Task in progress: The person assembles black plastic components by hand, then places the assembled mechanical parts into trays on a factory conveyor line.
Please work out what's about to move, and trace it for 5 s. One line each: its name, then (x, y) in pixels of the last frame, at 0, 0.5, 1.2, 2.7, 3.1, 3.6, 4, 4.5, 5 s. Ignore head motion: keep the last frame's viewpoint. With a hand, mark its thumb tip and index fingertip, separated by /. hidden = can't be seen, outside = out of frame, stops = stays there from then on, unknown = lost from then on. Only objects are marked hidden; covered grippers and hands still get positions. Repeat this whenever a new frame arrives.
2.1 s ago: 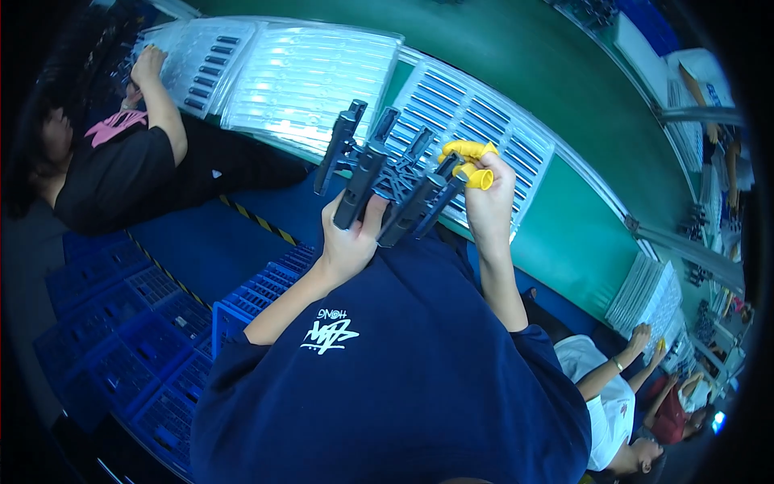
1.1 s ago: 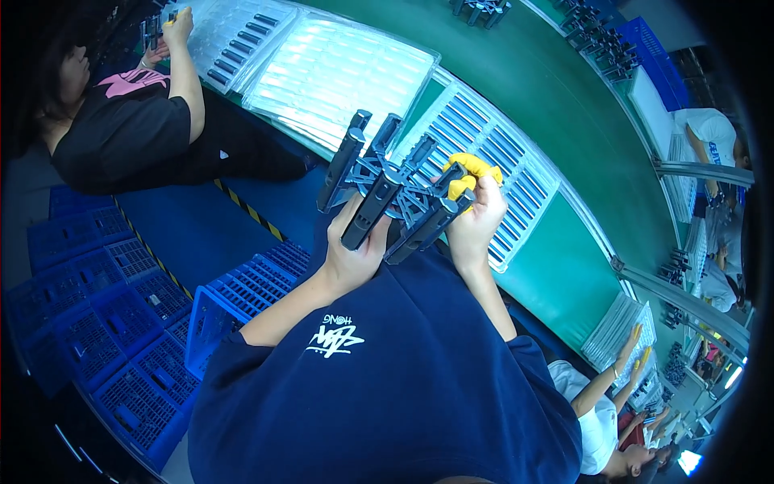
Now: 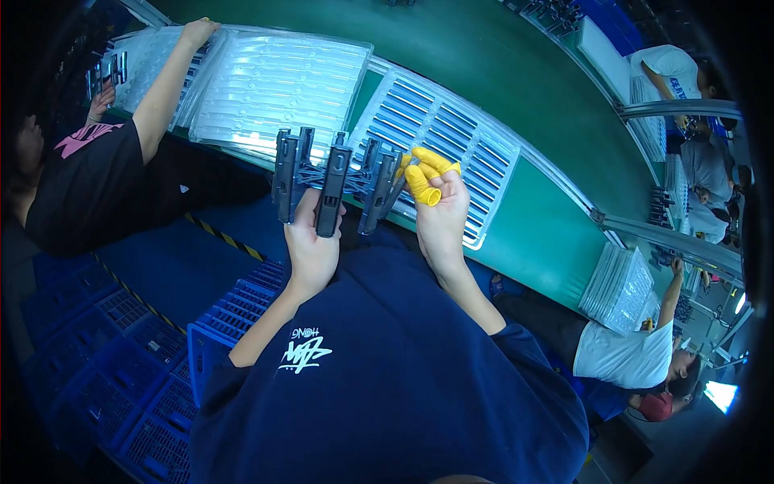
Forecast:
black plastic spoked part holder: (339, 179) (315, 184) (276, 174) (240, 389) hidden hidden hidden hidden hidden
slim dark plastic component: (392, 190) (374, 186) (492, 141) hidden hidden hidden hidden hidden hidden
left hand: (338, 207)/(338, 208) (324, 207)/(324, 208) (285, 195)/(289, 195) (235, 387)/(240, 388) (214, 372)/(214, 373) (216, 212)/(216, 204) (249, 166)/(248, 156) (223, 130)/(220, 109) (215, 135)/(216, 118)
right hand: (408, 174)/(416, 154) (383, 182)/(394, 154) (493, 142)/(497, 128) (498, 142)/(497, 132) (498, 140)/(500, 133) (462, 146)/(464, 136) (455, 189)/(458, 175) (314, 149)/(319, 137) (270, 143)/(275, 126)

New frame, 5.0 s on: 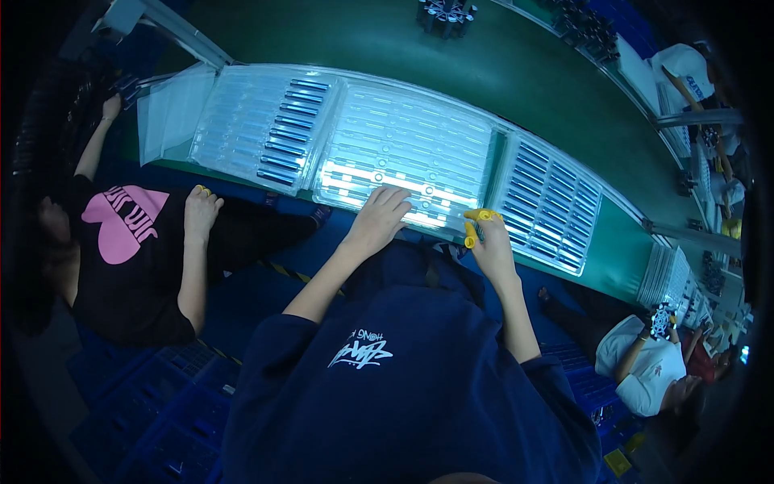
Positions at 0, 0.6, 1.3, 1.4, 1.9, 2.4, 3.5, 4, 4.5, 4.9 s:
left hand: (403, 223)/(408, 208) (404, 237)/(406, 221) (413, 237)/(417, 219) (417, 232)/(421, 213) (407, 226)/(409, 209) (436, 230)/(430, 198) (452, 219)/(453, 183) (461, 214)/(467, 178) (481, 216)/(488, 179) (499, 221)/(502, 183)
right hand: (473, 236)/(474, 219) (437, 241)/(443, 212) (440, 151)/(456, 127) (453, 152)/(466, 131) (558, 221)/(562, 213) (520, 209)/(538, 197) (533, 208)/(551, 193) (599, 263)/(607, 266) (607, 263)/(615, 259) (619, 249)/(629, 245)

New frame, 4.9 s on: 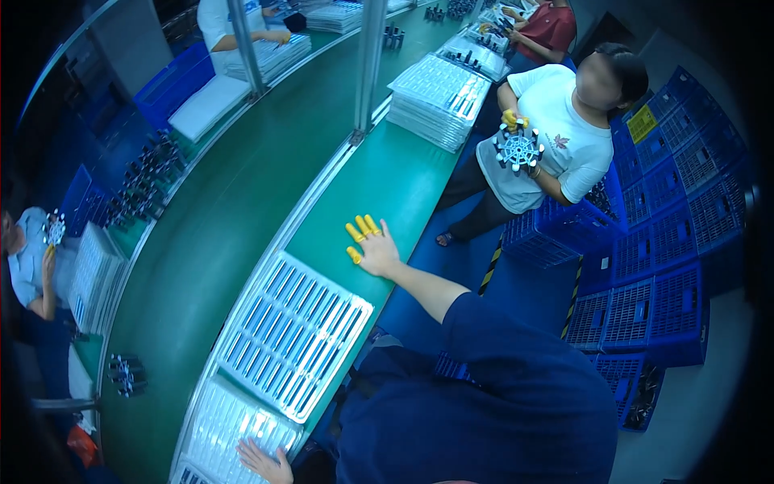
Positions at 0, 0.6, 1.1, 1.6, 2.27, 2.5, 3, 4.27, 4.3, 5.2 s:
left hand: (278, 452)/(246, 443) (281, 470)/(249, 461) (273, 467)/(242, 459) unknown
right hand: (350, 254)/(349, 228) (336, 269)/(335, 242) (336, 271)/(335, 244) (346, 277)/(351, 254) (271, 170)/(270, 159) (235, 147)/(234, 146) (256, 198)/(250, 192) (213, 136)/(209, 128) (210, 134)/(205, 126) (207, 117)/(205, 117)

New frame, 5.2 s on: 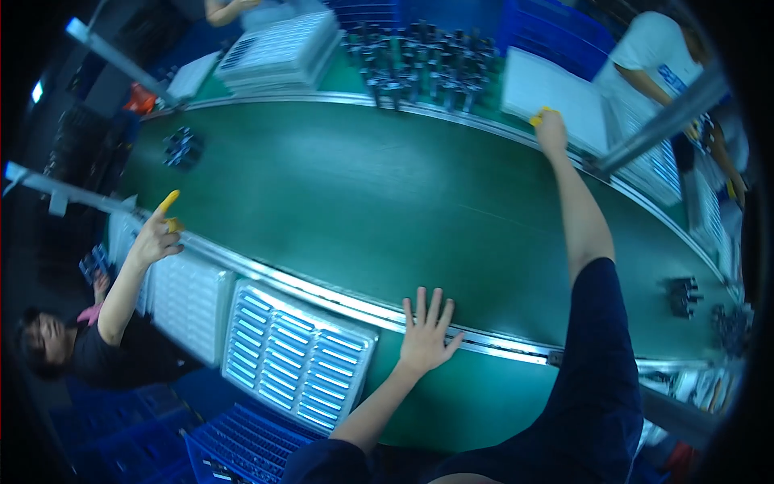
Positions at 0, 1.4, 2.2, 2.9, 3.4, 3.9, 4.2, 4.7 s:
left hand: (461, 336)/(447, 302) (430, 359)/(404, 322) unknown
right hand: (543, 122)/(541, 118) (514, 114)/(528, 104) (449, 218)/(443, 203) (290, 453)/(285, 436) (270, 443)/(270, 430) (274, 435)/(272, 424) stops

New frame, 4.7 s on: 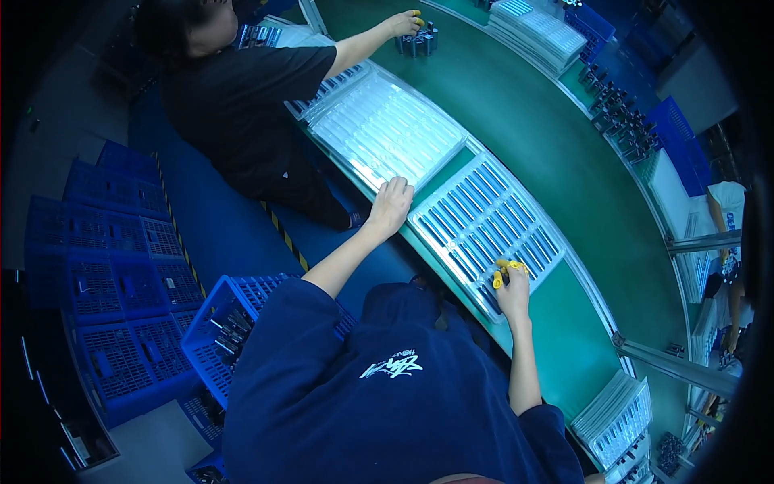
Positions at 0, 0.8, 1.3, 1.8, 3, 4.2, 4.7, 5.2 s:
left hand: (409, 202)/(408, 194) (405, 187)/(404, 186) (392, 192)/(387, 184) (386, 210)/(386, 208) (391, 225)/(392, 225) (387, 185)/(382, 191) (372, 178)/(360, 180) (357, 178)/(354, 181)
right hand: (497, 277)/(500, 268) (458, 223)/(458, 208) (416, 185)/(409, 180) (418, 188)/(413, 183) (408, 216)/(410, 210) (467, 262)/(465, 252) (427, 214)/(425, 205) (372, 193)/(374, 188)

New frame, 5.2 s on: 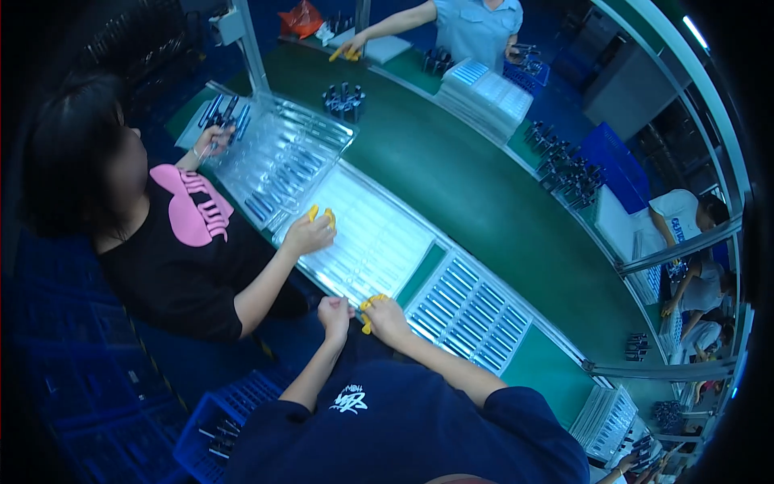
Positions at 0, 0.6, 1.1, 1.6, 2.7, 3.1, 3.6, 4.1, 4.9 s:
clear plastic tray with white liner: (363, 240) (370, 240) (364, 233) (364, 237) (439, 285) (467, 319) (528, 339) (525, 323) (470, 316)
left hand: (345, 298)/(341, 300) (345, 301)/(348, 304) (354, 289)/(347, 291) (349, 264)/(349, 257) (411, 297)/(414, 285) (439, 336)/(442, 325) (523, 376)/(526, 360) (534, 387)/(557, 381) (446, 320)/(441, 308)
right hand: (367, 318)/(368, 313) (372, 326)/(372, 316) (372, 299)/(373, 294) (380, 304)/(381, 294) (514, 313)/(525, 309) (543, 331)/(550, 325) (575, 370)/(579, 362) (596, 387)/(587, 356) (541, 365)/(540, 351)

